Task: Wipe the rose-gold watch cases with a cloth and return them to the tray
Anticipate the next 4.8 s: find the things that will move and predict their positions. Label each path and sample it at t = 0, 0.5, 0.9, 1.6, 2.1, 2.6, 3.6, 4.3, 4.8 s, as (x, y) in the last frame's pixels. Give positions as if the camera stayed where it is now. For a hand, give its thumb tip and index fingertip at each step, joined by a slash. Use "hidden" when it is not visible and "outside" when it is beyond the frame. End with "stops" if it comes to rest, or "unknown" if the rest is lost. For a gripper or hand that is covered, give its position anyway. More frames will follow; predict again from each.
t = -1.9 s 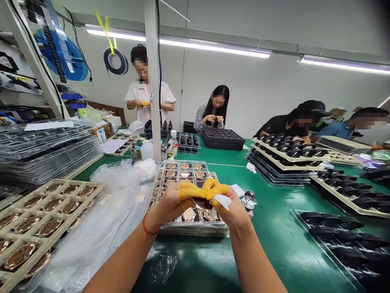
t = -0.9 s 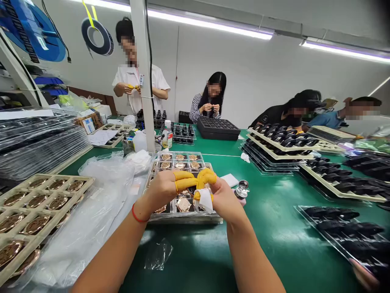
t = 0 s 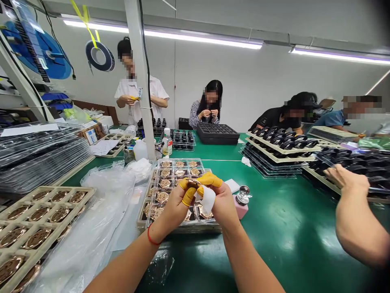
white wiping cloth: (208, 199) (211, 188) (209, 192) (247, 173) (236, 167) (224, 186) (197, 190) (202, 193) (192, 195)
rose-gold watch case: (194, 185) (194, 176) (196, 189) (185, 166) (200, 181) (195, 173) stops
rose-gold watch case: hidden (204, 194) (204, 194) (204, 194) (204, 194) (204, 194) (190, 192) (194, 193) (186, 189)
left hand: (198, 189)/(199, 191) (193, 178)/(195, 178) (195, 187)/(202, 178) (189, 166)/(188, 164) (203, 180)/(207, 183) (202, 194)/(203, 192) (189, 190)/(189, 199) (196, 195)/(199, 195) (183, 189)/(190, 184)
right hand: (194, 190)/(197, 182) (200, 187)/(204, 175) (196, 188)/(195, 189) (238, 168)/(240, 163) (245, 165)/(243, 158) (226, 173)/(225, 165) (191, 185)/(191, 177) (201, 181)/(198, 177) (195, 193)/(190, 187)

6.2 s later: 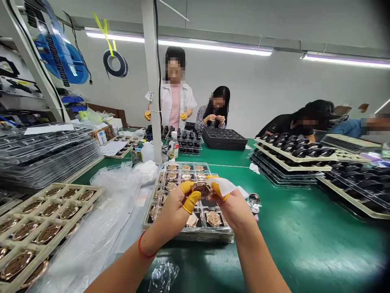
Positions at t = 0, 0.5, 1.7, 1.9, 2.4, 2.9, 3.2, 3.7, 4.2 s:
white wiping cloth: (223, 187) (217, 206) (216, 204) (213, 209) (214, 210) (199, 208) (208, 216) (214, 207) (216, 198)
rose-gold watch case: (202, 190) (200, 193) (197, 191) (197, 192) (199, 190) (196, 190) (198, 200) (200, 194) (201, 191)
left hand: (201, 192)/(204, 193) (199, 195)/(205, 191) (200, 193)/(200, 187) (200, 191)/(206, 188) (202, 190)/(210, 187) (200, 190)/(208, 191) (200, 194)/(209, 197) (208, 199)/(208, 199) (203, 197)/(204, 193)
right hand: (210, 185)/(208, 179) (205, 200)/(206, 188) (207, 193)/(199, 188) (201, 199)/(199, 188) (200, 203)/(201, 188) (205, 200)/(195, 200) (211, 204)/(205, 202) (204, 203)/(205, 199) (209, 190)/(210, 180)

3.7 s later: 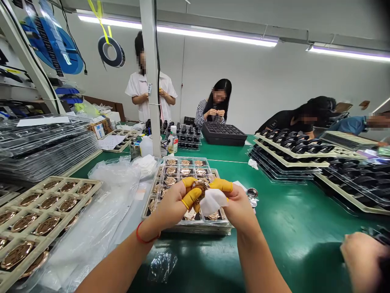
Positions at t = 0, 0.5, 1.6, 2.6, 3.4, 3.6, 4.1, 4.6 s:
white wiping cloth: (213, 201) (215, 192) (216, 197) (254, 181) (225, 233) (202, 256) (197, 252) (197, 256)
rose-gold watch case: (199, 189) (200, 186) (202, 188) (208, 193) stops
rose-gold watch case: (213, 215) (213, 215) (213, 215) (213, 215) (206, 224) (190, 242) (187, 256) (186, 262)
left hand: (207, 193)/(206, 193) (201, 192)/(203, 188) (192, 196)/(198, 189) (207, 191)/(206, 189) (210, 234)/(209, 233) (197, 253)/(201, 251) (188, 256)/(184, 265) (188, 258)/(184, 266)
right hand: (202, 197)/(203, 194) (208, 184)/(209, 175) (209, 185)/(205, 179) (249, 171)/(246, 166) (218, 218)/(213, 211) (195, 248)/(188, 239) (189, 250)/(185, 250) (189, 255)/(188, 252)

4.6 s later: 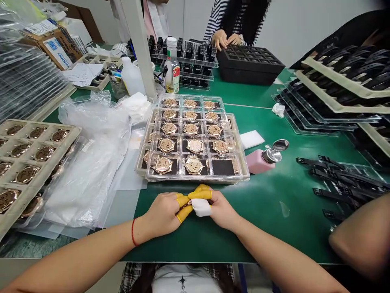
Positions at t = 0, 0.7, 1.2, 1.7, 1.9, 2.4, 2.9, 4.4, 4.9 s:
white wiping cloth: (201, 208) (208, 206) (205, 196) (206, 206) (202, 213) (220, 192) (209, 211) (199, 220) (198, 221)
rose-gold watch case: (189, 204) (190, 203) (191, 195) (192, 201) (190, 203) (193, 207) (194, 208) (192, 210) (192, 211)
left hand: (191, 206)/(186, 210) (188, 205)/(190, 202) (190, 201)/(191, 199) (190, 202)/(192, 199) (189, 203)/(192, 199) (190, 212)/(195, 205) (188, 210)/(194, 204) (189, 204)/(190, 204) (189, 206)/(191, 206)
right hand: (192, 206)/(191, 203) (195, 205)/(192, 202) (199, 199)/(192, 197) (198, 208)/(195, 204) (194, 217)/(194, 207) (211, 200)/(209, 198) (204, 208)/(202, 207) (194, 214)/(197, 215) (195, 216)/(199, 216)

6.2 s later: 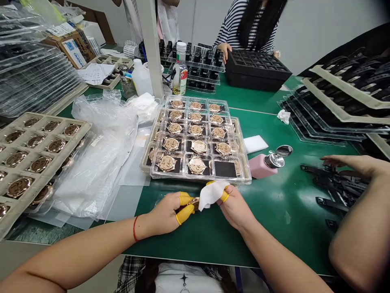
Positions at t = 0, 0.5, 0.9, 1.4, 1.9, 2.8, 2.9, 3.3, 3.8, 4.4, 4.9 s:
white wiping cloth: (211, 194) (201, 220) (211, 197) (206, 205) (200, 209) (196, 210) (195, 212) (200, 215) (197, 208) (204, 216) (200, 211)
rose-gold watch case: (195, 202) (196, 209) (200, 209) (193, 203) (194, 207) (192, 210) (191, 211) (193, 217) (193, 218) (193, 212) (196, 198)
left hand: (193, 208)/(193, 217) (194, 211)/(193, 214) (193, 210)/(199, 206) (192, 206)/(196, 206) (192, 209)/(190, 215) (192, 210)/(189, 213) (190, 209)/(187, 214) (192, 213)/(191, 214) (191, 214)/(191, 214) (193, 215)/(200, 206) (199, 203)/(198, 207)
right hand: (210, 186)/(204, 193) (201, 205)/(197, 212) (209, 196)/(203, 194) (203, 208)/(200, 204) (198, 210)/(198, 213) (192, 213)/(199, 214) (191, 214)/(198, 214) (197, 223)/(199, 220) (199, 219)/(192, 214) (200, 214)/(195, 214) (191, 209)/(190, 204)

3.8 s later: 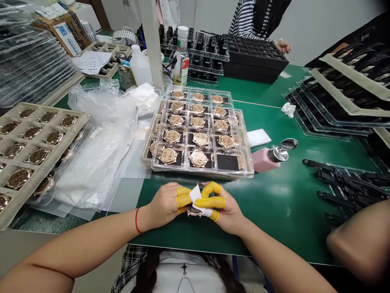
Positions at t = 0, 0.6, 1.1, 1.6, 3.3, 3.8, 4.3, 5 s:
white wiping cloth: (199, 200) (206, 208) (201, 203) (210, 204) hidden hidden (193, 206) (353, 159)
rose-gold watch case: (194, 210) (194, 204) (198, 191) (195, 204) hidden hidden hidden hidden
clear plastic compartment tray: (198, 129) (198, 129) (198, 129) (198, 129) (121, 236) outside outside hidden
left hand: (192, 206)/(193, 206) (195, 207)/(202, 198) (200, 196)/(200, 200) (203, 203)/(200, 209) (46, 171)/(89, 156) outside (6, 166)/outside (172, 100)/(167, 102)
right hand: (201, 211)/(194, 206) (202, 206)/(197, 206) (193, 201)/(191, 197) (199, 200)/(196, 197) unknown

